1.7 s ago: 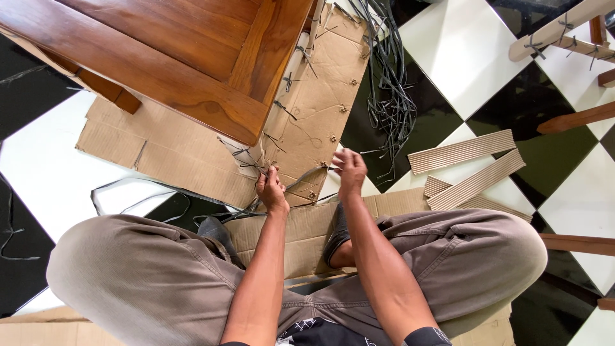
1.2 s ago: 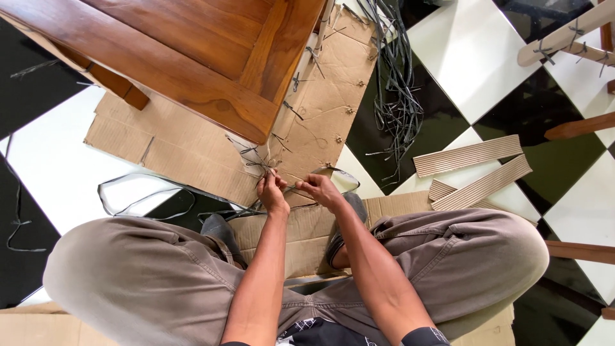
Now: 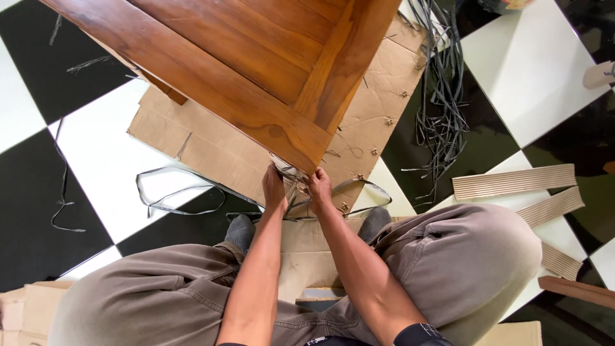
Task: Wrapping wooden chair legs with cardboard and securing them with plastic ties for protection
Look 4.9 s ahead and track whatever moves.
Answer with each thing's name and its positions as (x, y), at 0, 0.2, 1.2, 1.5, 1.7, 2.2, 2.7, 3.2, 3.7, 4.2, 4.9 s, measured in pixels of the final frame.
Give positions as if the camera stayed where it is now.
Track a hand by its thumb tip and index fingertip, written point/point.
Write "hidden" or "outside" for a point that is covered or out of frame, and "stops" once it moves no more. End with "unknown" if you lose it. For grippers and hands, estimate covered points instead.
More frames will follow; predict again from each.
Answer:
black plastic tie: (296, 180) (296, 178) (293, 195) (295, 193) (292, 187) (287, 179) (296, 188) (298, 189) (296, 197) stops
left hand: (273, 163)/(285, 160) (272, 158)/(283, 157) (267, 156)/(274, 159) (273, 158)/(277, 162) (274, 162)/(276, 166) (273, 175)/(271, 176) (292, 185)/(291, 189) (297, 186)/(296, 189) (298, 192)/(295, 194) (298, 196)/(297, 196) (294, 200)/(295, 194)
right hand: (309, 168)/(307, 170) (304, 171)/(307, 169) (358, 172)/(362, 166) (311, 172)/(316, 166) (307, 172)/(312, 166) (305, 178)/(305, 176) (300, 187)/(300, 188) (302, 200)/(302, 194) (296, 212)/(294, 210) (303, 197)/(303, 193) (297, 196)/(303, 199)

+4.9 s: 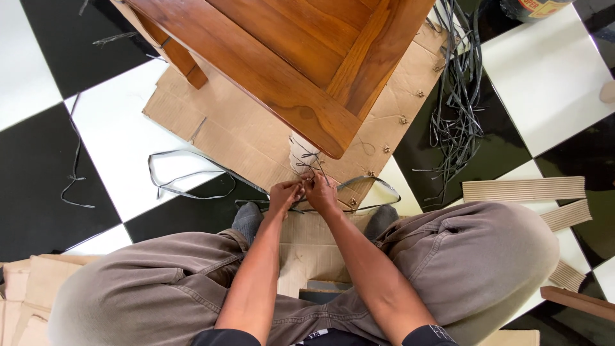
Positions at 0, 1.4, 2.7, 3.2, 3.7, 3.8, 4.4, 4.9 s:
left hand: (298, 186)/(300, 182) (298, 177)/(298, 179) (299, 185)/(298, 183) (286, 177)/(288, 176) (287, 173)/(286, 173) (285, 173)/(285, 173) (304, 185)/(302, 182) (304, 185)/(303, 182)
right hand: (303, 181)/(308, 185) (306, 182)/(305, 182) (305, 183)/(303, 182) (314, 178)/(316, 177) (319, 176)/(320, 175) (318, 176)/(319, 175) (307, 187)/(311, 188) (312, 181)/(313, 179)

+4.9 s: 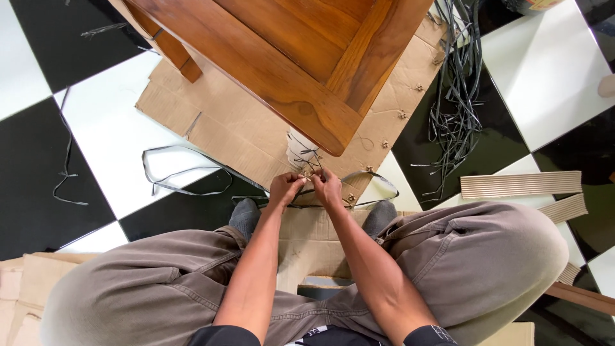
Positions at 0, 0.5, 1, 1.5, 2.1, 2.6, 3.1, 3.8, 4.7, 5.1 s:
left hand: (304, 182)/(303, 179) (302, 184)/(302, 179) (304, 184)/(303, 179) (293, 167)/(294, 168) (297, 173)/(301, 175) (296, 173)/(302, 177) (298, 173)/(303, 178) (301, 177)/(302, 173) (293, 173)/(293, 172) (293, 172)/(292, 171)

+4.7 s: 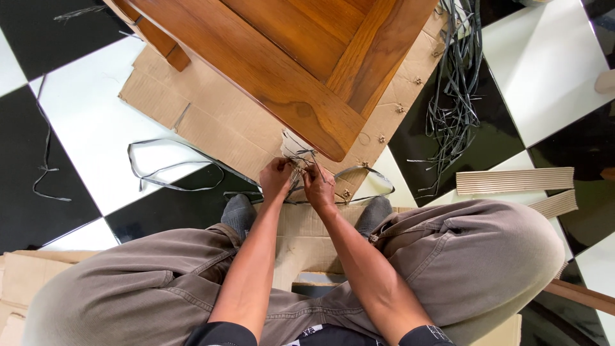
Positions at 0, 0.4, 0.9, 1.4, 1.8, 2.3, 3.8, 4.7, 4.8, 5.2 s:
wooden chair: (288, 54) (288, 54) (288, 54) (288, 54) (288, 54) (288, 54) outside outside outside outside
black plastic tie: (299, 167) (300, 168) (301, 169) (302, 170) (302, 169) (303, 169) (312, 155) hidden hidden hidden
flat cardboard mat with torn edge: (259, 133) (259, 133) (259, 133) (259, 133) (259, 133) (259, 133) (259, 133) (282, 80) (288, 81) (292, 81)
left hand: (289, 165)/(289, 164) (288, 165)/(288, 163) (298, 168)/(297, 168) (300, 168)/(299, 170) (299, 165)/(299, 167) (281, 163)/(277, 157) outside outside outside outside
right hand: (305, 173)/(306, 170) (305, 176)/(311, 171) (302, 176)/(305, 176) (300, 179)/(302, 178) (303, 183)/(305, 182) (316, 178)/(317, 177) (382, 77)/(413, 48) outside outside outside

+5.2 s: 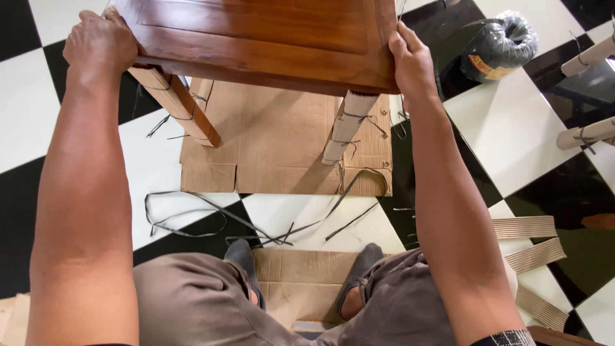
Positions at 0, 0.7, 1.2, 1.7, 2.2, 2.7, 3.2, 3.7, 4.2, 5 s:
wooden chair: (264, 34) (250, 49) (245, 49) (236, 73) stops
large creased cardboard sheet with folded edges: hidden hidden (38, 305) (38, 305) (38, 305) (38, 305) (38, 305) (38, 305) (38, 305) outside
stack of flat cardboard sheets: (13, 322) (13, 322) (13, 322) (13, 322) (13, 322) outside outside outside outside outside
flat cardboard mat with torn edge: (283, 135) (254, 157) stops
left hand: (109, 7)/(99, 28) (97, 75)/(94, 102) (85, 106)/(90, 121) (166, 224)/(170, 220) (130, 313)/(144, 313) (83, 341)/(107, 334) (128, 325)/(101, 336) (83, 319)/(92, 336) (74, 336)/(85, 330) (40, 311)/(56, 296)
right hand: (394, 38)/(396, 22) (385, 65)/(386, 55) (368, 71)/(374, 51) (191, 133)/(180, 122) (142, 247)/(138, 244) (152, 265)/(149, 258) (163, 265)/(166, 256) (171, 261)/(178, 253) (134, 271)/(132, 252) (126, 308)/(116, 313)

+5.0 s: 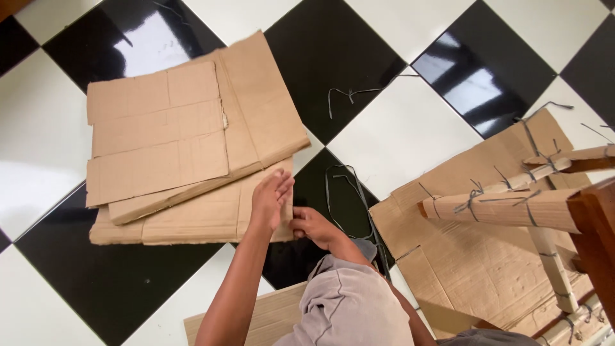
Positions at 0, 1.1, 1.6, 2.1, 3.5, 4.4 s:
large creased cardboard sheet with folded edges: (207, 213) outside outside outside outside outside
stack of flat cardboard sheets: (192, 130) (458, 274) stops
left hand: (276, 173)/(281, 170) (304, 337)/(322, 330) (465, 334)/(472, 297) outside (579, 184)/(564, 156) (518, 287)/outside
right hand: (291, 226)/(281, 218) outside/(572, 344) outside outside outside outside

